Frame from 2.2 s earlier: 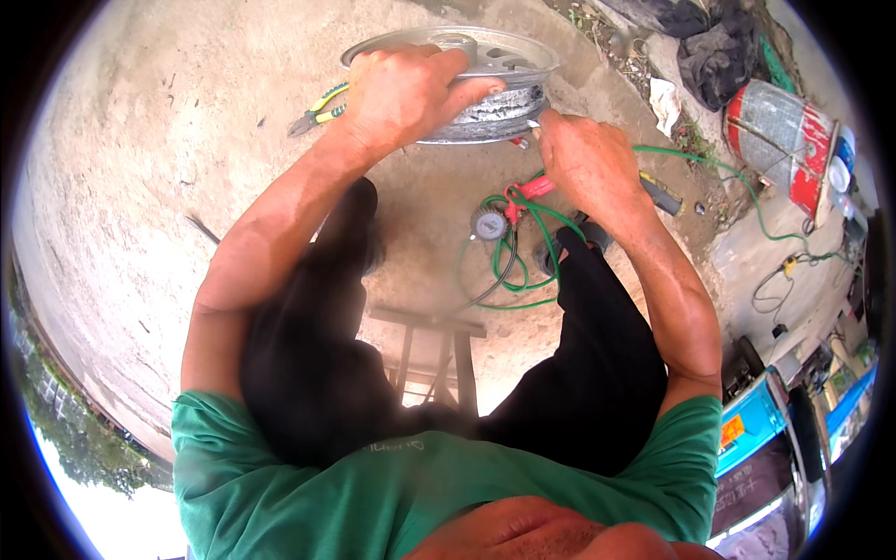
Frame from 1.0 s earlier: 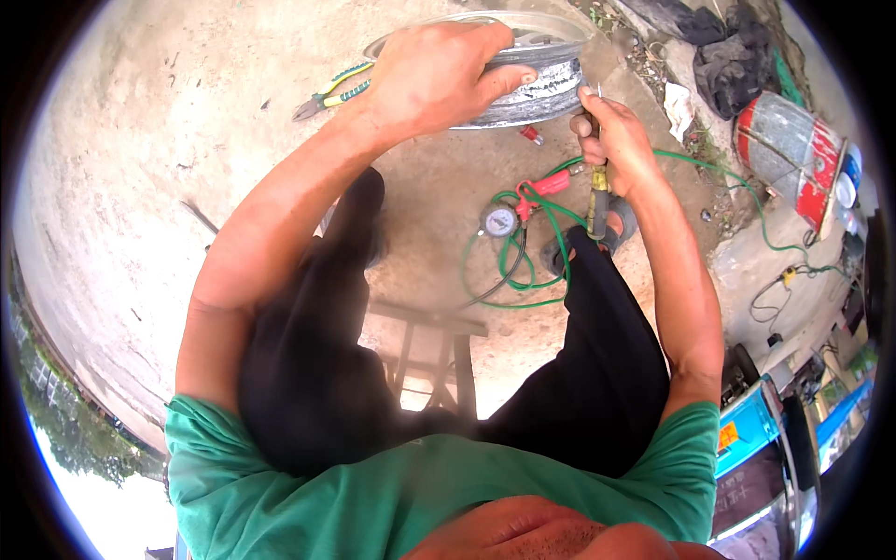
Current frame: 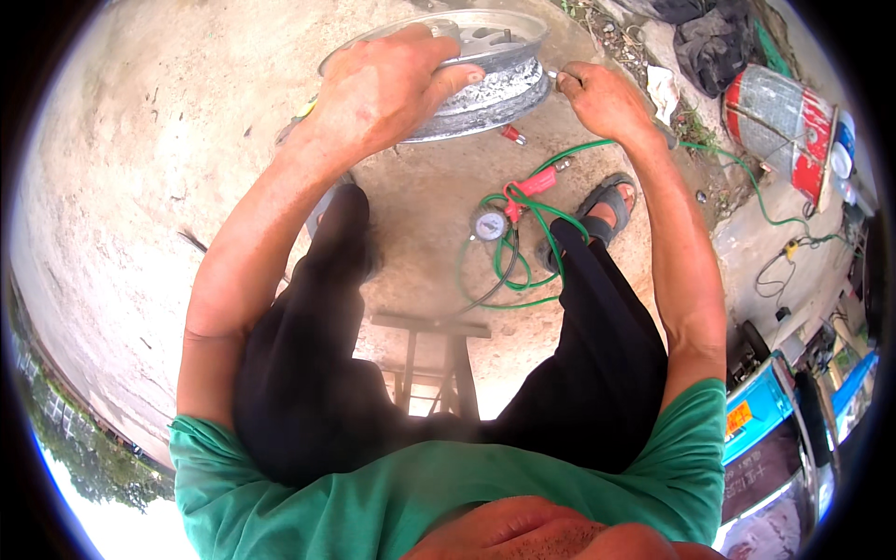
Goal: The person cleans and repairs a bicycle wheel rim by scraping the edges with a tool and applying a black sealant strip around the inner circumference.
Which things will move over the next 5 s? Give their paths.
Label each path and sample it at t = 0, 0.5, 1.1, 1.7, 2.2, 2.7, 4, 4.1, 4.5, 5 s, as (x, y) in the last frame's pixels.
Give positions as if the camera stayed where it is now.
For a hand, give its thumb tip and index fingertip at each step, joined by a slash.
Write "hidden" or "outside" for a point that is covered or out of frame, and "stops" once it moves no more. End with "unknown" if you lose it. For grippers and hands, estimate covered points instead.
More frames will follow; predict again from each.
silver metal wheel rim: (445, 74) (451, 78) (450, 87) (448, 85) (452, 92) (448, 88) (446, 91) (446, 90) (449, 92) (434, 70)
yellow and black handled screwdriver: (623, 112) (612, 166) (634, 168) (646, 133) (643, 147) (640, 155) (635, 165) (646, 143) (632, 140) (592, 152)
left hand: (470, 77)/(445, 60) (497, 80)/(462, 69) (501, 96)/(472, 80) (493, 87)/(463, 75) (497, 104)/(470, 87) (497, 100)/(468, 86) (491, 107)/(462, 94) (494, 107)/(465, 94) (496, 106)/(468, 91) (503, 78)/(468, 68)
right hand: (563, 78)/(568, 82) (544, 128)/(554, 132) (555, 132)/(564, 132) (569, 101)/(578, 104) (576, 118)/(582, 120) (557, 128)/(571, 126) (568, 129)/(577, 127) (577, 105)/(589, 106) (570, 109)/(577, 110) (566, 136)/(576, 141)

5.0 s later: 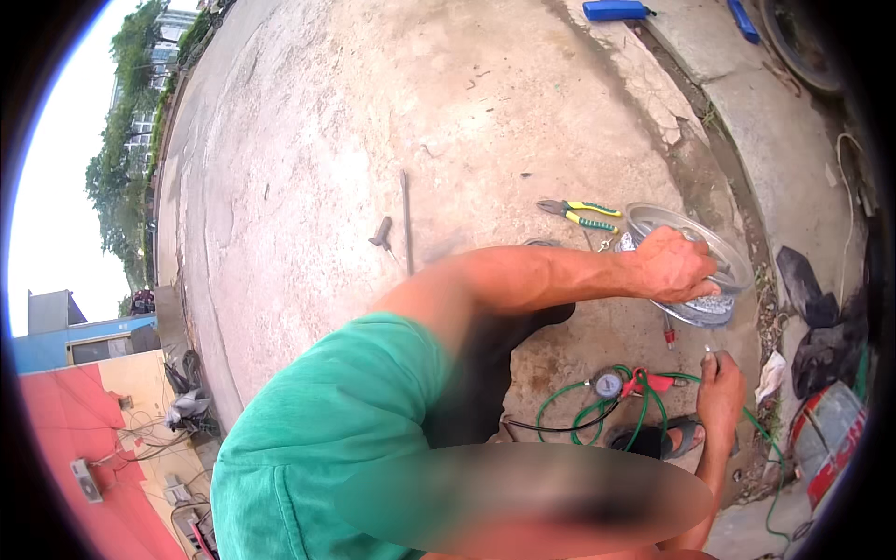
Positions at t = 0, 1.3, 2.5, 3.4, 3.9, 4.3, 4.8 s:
yellow and black handled screwdriver: (717, 378) (703, 389) (725, 368) (695, 367) (695, 368) (703, 376) (741, 358)
left hand: (712, 298)/(697, 277) (718, 300)/(705, 277) (698, 282)/(685, 262) (698, 280)/(685, 256) (696, 287)/(685, 263) stops
right hand: (711, 358)/(712, 366) (713, 331)/(707, 349) (755, 306)/(740, 322) (685, 354)/(695, 343) (679, 378)/(680, 364) (694, 376)/(696, 363) (731, 326)/(731, 329)

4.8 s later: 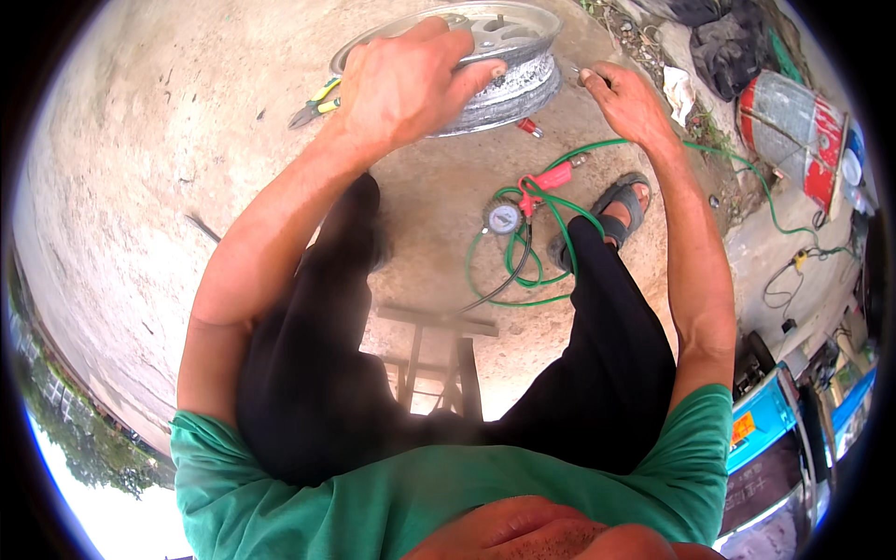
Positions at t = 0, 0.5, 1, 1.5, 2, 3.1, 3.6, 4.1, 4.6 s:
silver metal wheel rim: (455, 67) (461, 74) (465, 82) (458, 89) (461, 85) (462, 83) (468, 78) (460, 76) (461, 84)
yellow and black handled screwdriver: (626, 101) (618, 124) (618, 153) (633, 161) (631, 145) (629, 177) (635, 145) (629, 148) (626, 178)
left hand: (490, 71)/(456, 57) (510, 88)/(479, 75) (517, 101)/(486, 86) (505, 116)/(476, 103) (507, 109)/(475, 96) (513, 108)/(480, 94) (513, 94)/(477, 81) (506, 92)/(475, 77) (509, 109)/(480, 94)
right hand: (585, 75)/(589, 78) (575, 96)/(586, 105) (568, 122)/(578, 131) (570, 124)/(580, 126) (567, 101)/(580, 106) (557, 140)/(573, 142) (569, 103)/(583, 107) (568, 103)/(579, 110) (561, 143)/(566, 141)

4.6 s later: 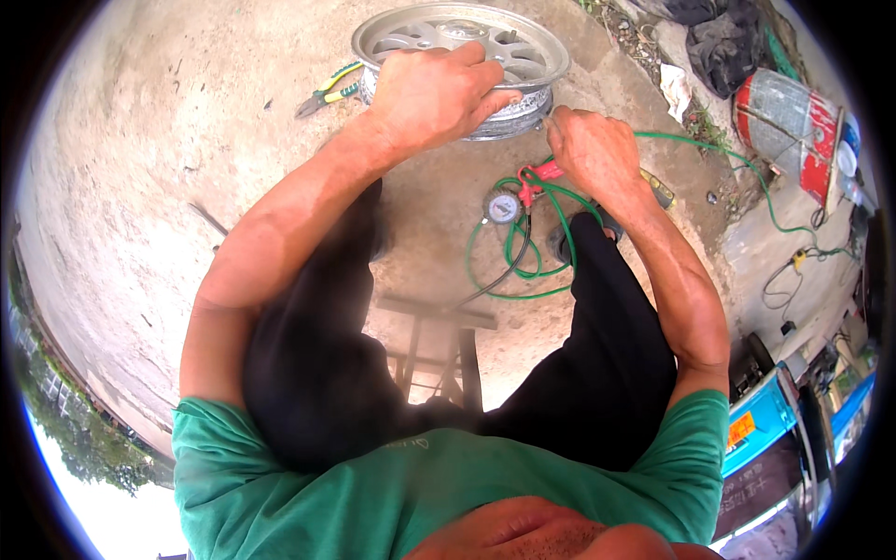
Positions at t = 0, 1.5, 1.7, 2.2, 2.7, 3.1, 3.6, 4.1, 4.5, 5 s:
yellow and black handled screwdriver: (623, 164) (623, 147) (609, 159) (623, 134) (616, 119) (626, 156) (630, 135) (629, 156) (637, 143) (556, 182)
left hand: (508, 93)/(480, 80) (487, 84)/(458, 70) (486, 89)/(457, 73) (482, 79)/(451, 67) (484, 73)/(452, 61) (494, 84)/(463, 71) (501, 83)/(468, 71) (500, 92)/(469, 79) (499, 83)/(467, 70) (482, 42)/(451, 39)
right hand: (559, 129)/(564, 129) (553, 109)/(567, 112) (547, 117)/(561, 120) (556, 96)/(569, 100) (560, 84)/(574, 91) (549, 119)/(565, 119) (564, 96)/(578, 101) (555, 123)/(566, 126) (563, 101)/(577, 106) (508, 160)/(522, 170)

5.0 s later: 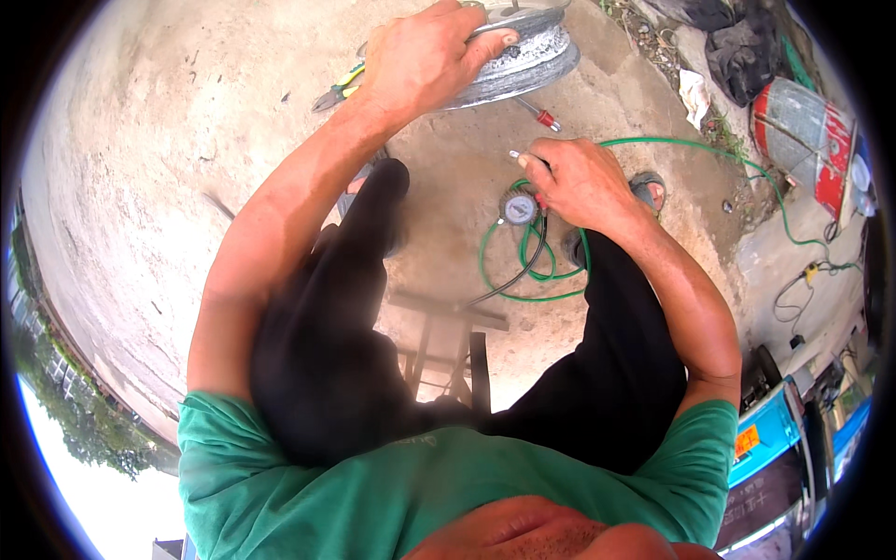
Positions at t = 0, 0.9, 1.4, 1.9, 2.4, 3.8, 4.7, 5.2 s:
silver metal wheel rim: (476, 56) (497, 67) (510, 60) (513, 56) (520, 70) (508, 60) stops
yellow and black handled screwdriver: (574, 186) (577, 166) (598, 145) (579, 149) (594, 147) (588, 142) stops
left hand: (505, 43)/(473, 39) (489, 82)/(479, 63) (482, 83)/(478, 64) (493, 73)/(488, 57) (485, 47)/(483, 39) (403, 78)/(401, 69) (406, 75)/(399, 68) (408, 83)/(401, 73)
right hand: (527, 163)/(540, 173) (579, 87)/(571, 110) (591, 82)/(593, 96) (555, 88)/(567, 105) (582, 74)/(575, 94) (585, 64)/(568, 81) (588, 60)/(568, 80) (583, 66)/(562, 88)

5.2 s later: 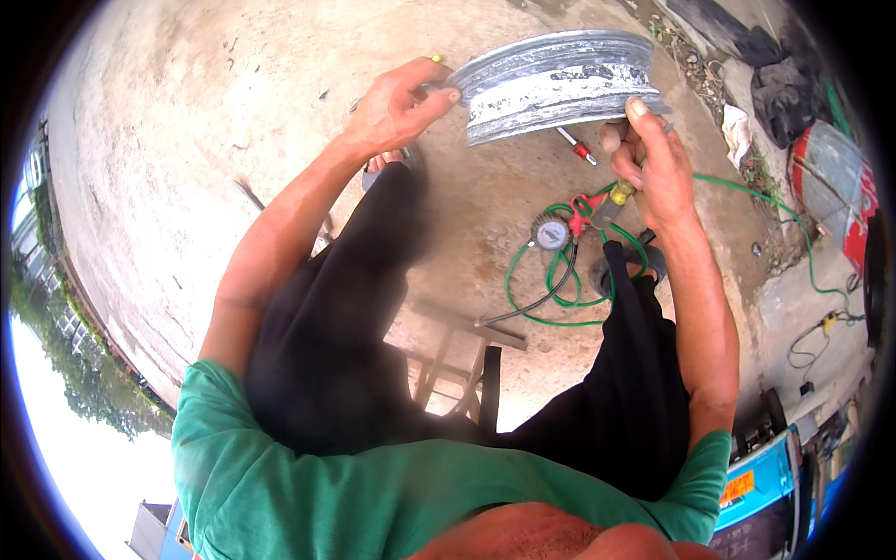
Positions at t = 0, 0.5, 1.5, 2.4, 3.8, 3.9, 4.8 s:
silver metal wheel rim: (554, 85) (558, 95) (554, 100) (454, 241) (463, 234) stops
yellow and black handled screwdriver: (626, 183) (620, 201) (616, 264) (442, 453) (469, 330) (467, 339) (465, 327)
left hand: (450, 96)/(443, 85) (494, 99)/(486, 79) (548, 116)/(533, 113) (432, 207)/(442, 198) (415, 189)/(444, 195) (413, 186)/(441, 192) (418, 198)/(448, 205)
right hand: (632, 101)/(608, 121) (617, 115)/(598, 135) (631, 170)/(590, 208) (431, 463)/(438, 434) (461, 343)/(474, 311) (461, 353)/(475, 321) (464, 349)/(479, 319)

